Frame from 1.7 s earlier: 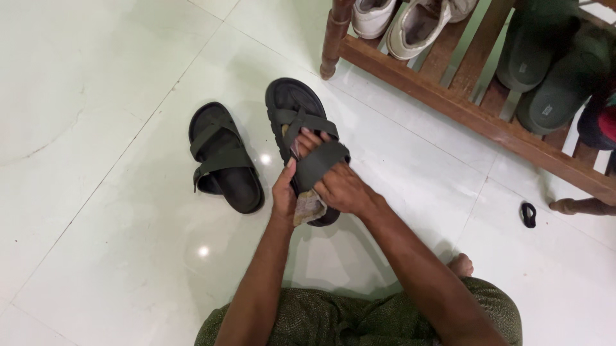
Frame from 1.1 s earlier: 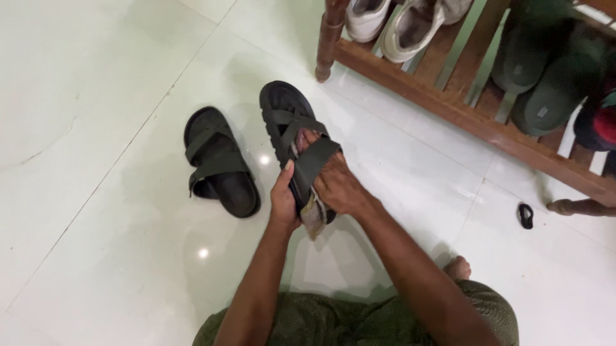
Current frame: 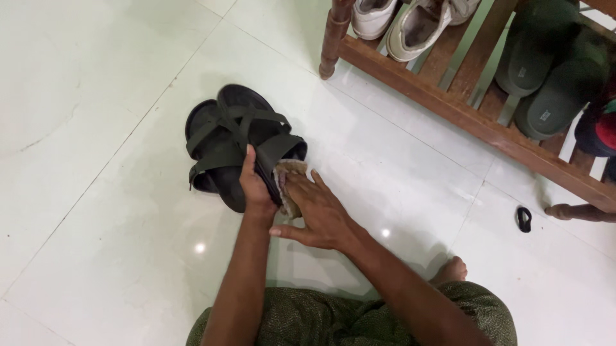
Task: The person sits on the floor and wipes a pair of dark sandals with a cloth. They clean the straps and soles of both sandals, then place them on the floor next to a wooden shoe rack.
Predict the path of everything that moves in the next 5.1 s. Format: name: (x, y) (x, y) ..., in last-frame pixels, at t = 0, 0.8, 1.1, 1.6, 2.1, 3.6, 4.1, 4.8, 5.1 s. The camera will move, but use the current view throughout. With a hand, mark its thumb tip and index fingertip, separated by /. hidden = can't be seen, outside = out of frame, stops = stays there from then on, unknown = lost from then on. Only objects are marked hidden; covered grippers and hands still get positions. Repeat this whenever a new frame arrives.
dark strappy sandal: (264, 140) (252, 140) (320, 157) (270, 136) (271, 143) (285, 149) (317, 159) (302, 148) (279, 141)
patterned cleaning cloth: (291, 185) (290, 188) (323, 198) (294, 184) (297, 188) (301, 200) (328, 201) (318, 200) (298, 188)
left hand: (251, 146)/(280, 144) (239, 151)/(264, 139) (297, 163)/(321, 156) (256, 146)/(283, 140) (258, 145)/(284, 142) (271, 153)/(295, 148) (297, 165)/(322, 162) (294, 166)/(310, 156) (264, 156)/(287, 150)
right hand: (272, 232)/(286, 172) (276, 228)/(284, 178) (297, 199)/(305, 138) (269, 227)/(291, 162) (282, 219)/(297, 166) (279, 221)/(301, 168) (298, 198)/(310, 136) (295, 193)/(306, 155) (271, 234)/(297, 172)

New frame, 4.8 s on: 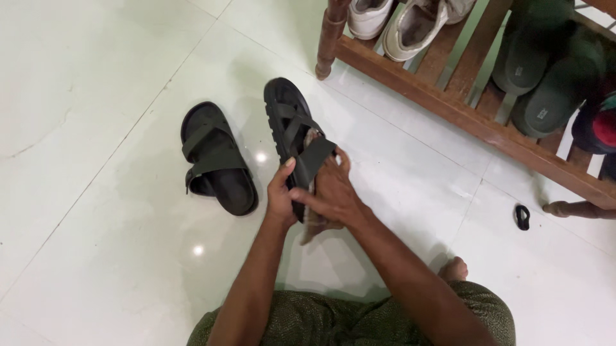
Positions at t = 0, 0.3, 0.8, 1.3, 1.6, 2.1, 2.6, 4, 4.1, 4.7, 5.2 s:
dark strappy sandal: (299, 146) (276, 139) (310, 157) (317, 158) (283, 145) (298, 161) (259, 128) (229, 143) (230, 146) (254, 144) (261, 145)
patterned cleaning cloth: (316, 197) (296, 186) (308, 200) (317, 207) (291, 188) (370, 125) (323, 172) (275, 185) (288, 180) (304, 183) (307, 181)
left hand: (292, 164)/(307, 153) (261, 154)/(284, 148) (286, 162)/(303, 160) (292, 166)/(312, 166) (261, 151)/(285, 146) (270, 152)/(291, 160) (227, 156)/(256, 129) (192, 153)/(225, 126) (194, 153)/(226, 127) (217, 153)/(248, 129) (231, 153)/(272, 132)
right hand: (293, 191)/(303, 153) (270, 232)/(294, 170) (286, 195)/(304, 160) (292, 199)/(311, 138) (275, 221)/(288, 187) (373, 119)/(367, 112) (309, 165)/(314, 157) (267, 212)/(276, 170) (276, 200)/(284, 162) (280, 221)/(301, 169) (283, 213)/(295, 152)

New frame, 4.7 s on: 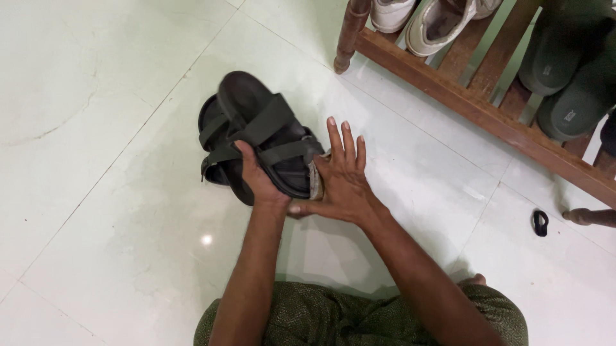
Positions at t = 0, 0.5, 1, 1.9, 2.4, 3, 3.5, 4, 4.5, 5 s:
dark strappy sandal: (270, 135) (277, 136) (247, 132) (252, 129) (253, 137) (287, 127) (344, 154) (327, 120) (342, 164) (298, 137)
patterned cleaning cloth: (319, 177) (322, 174) (309, 156) (307, 160) (308, 155) (354, 159) (388, 131) (351, 87) (369, 127) (329, 137)
left hand: (234, 142)/(265, 119) (247, 143)/(288, 124) (218, 153)/(244, 123) (226, 144)/(254, 116) (226, 153)/(256, 124) (196, 159)/(252, 112) (300, 168)/(317, 137) (310, 158)/(312, 133) (318, 202)/(328, 161) (294, 143)/(307, 137)
right hand: (293, 213)/(316, 163) (297, 206)/(310, 145) (302, 184)/(298, 161) (302, 199)/(305, 153) (313, 173)/(315, 168) (352, 157)/(356, 132) (398, 126)/(392, 132) (377, 137)/(362, 108) (378, 117)/(386, 83) (339, 146)/(331, 129)

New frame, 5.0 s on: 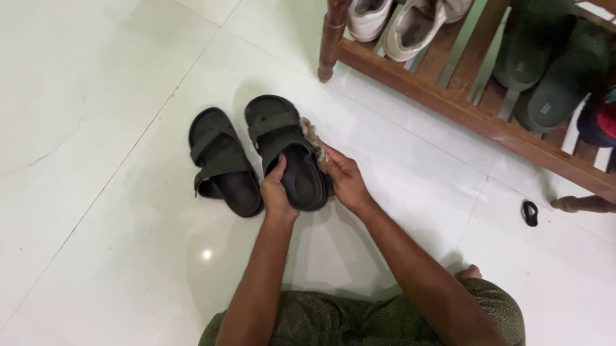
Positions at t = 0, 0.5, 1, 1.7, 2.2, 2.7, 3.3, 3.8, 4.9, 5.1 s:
dark strappy sandal: (286, 151) (262, 142) (302, 154) (338, 175) (317, 168) (257, 152) (274, 156) (303, 165) (263, 149) (254, 152)
patterned cleaning cloth: (316, 149) (323, 186) (360, 107) (351, 137) (359, 146) (285, 183) (284, 179) (314, 176) (296, 176) (300, 159)
left hand: (282, 157)/(294, 151) (261, 191)/(279, 149) (302, 163)/(289, 142) (343, 186)/(335, 157) (284, 163)/(316, 152) (228, 161)/(254, 142) (243, 160)/(278, 144) (282, 165)/(311, 152) (241, 157)/(279, 139) (230, 162)/(260, 138)
right hand: (326, 158)/(317, 141) (314, 178)/(311, 169) (399, 126)/(381, 104) (358, 123)/(355, 106) (371, 151)/(355, 130) (275, 229)/(280, 175) (275, 240)/(283, 172) (290, 192)/(307, 145) (306, 206)/(298, 189) (305, 183)/(322, 151)

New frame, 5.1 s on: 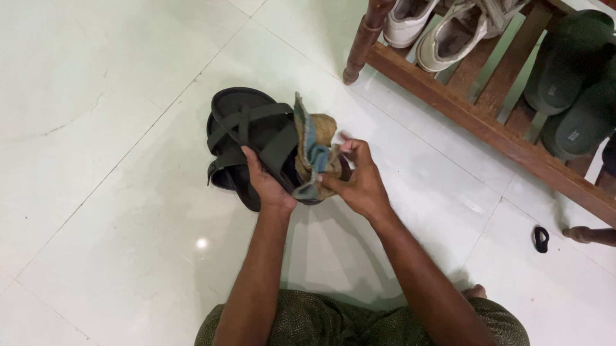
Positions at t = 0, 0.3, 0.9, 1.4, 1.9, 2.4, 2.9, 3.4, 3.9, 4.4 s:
dark strappy sandal: (269, 140) (285, 140) (295, 145) (307, 150) (306, 150) (285, 142) (303, 151) (279, 138) (278, 134) (315, 156)
patterned cleaning cloth: (316, 154) (325, 168) (312, 170) (324, 146) (310, 162) (316, 173) (331, 166) (346, 158) (284, 172) (367, 125)
left hand: (244, 148)/(277, 127) (262, 146)/(294, 132) (268, 147)/(299, 135) (287, 148)/(321, 138) (279, 146)/(310, 137) (260, 146)/(291, 133) (280, 150)/(308, 135) (277, 155)/(280, 136) (259, 150)/(301, 146) (278, 142)/(303, 140)
right hand: (318, 178)/(339, 147) (328, 178)/(329, 161) (300, 200)/(304, 164) (329, 180)/(330, 172) (329, 202)/(308, 177) (331, 184)/(310, 164) (337, 174)/(327, 161) (345, 157)/(338, 149) (306, 197)/(289, 189) (378, 140)/(381, 119)

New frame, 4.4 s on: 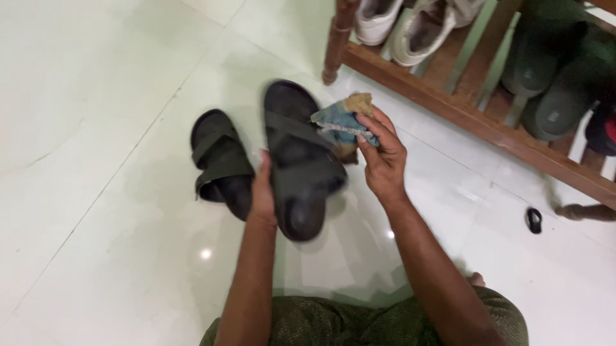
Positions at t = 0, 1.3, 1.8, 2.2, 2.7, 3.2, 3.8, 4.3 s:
dark strappy sandal: (300, 161) (339, 190) (341, 191) (338, 185) (329, 176) (333, 183) (302, 169) (258, 151)
patterned cleaning cloth: (346, 125) (390, 139) (367, 143) (359, 128) (376, 142) (359, 130) (340, 149) (300, 163)
left hand: (262, 151)/(288, 146) (316, 181)/(338, 183) (318, 184)/(339, 189) (327, 181)/(342, 183) (311, 176)/(331, 176) (305, 177)/(329, 173) (270, 167)/(297, 153) (240, 164)/(265, 142)
right hand: (360, 138)/(359, 118) (392, 119)/(394, 108) (377, 124)/(379, 111) (349, 134)/(352, 115) (380, 133)/(374, 124) (371, 133)/(359, 115) (355, 155)/(337, 131) (320, 181)/(301, 162)

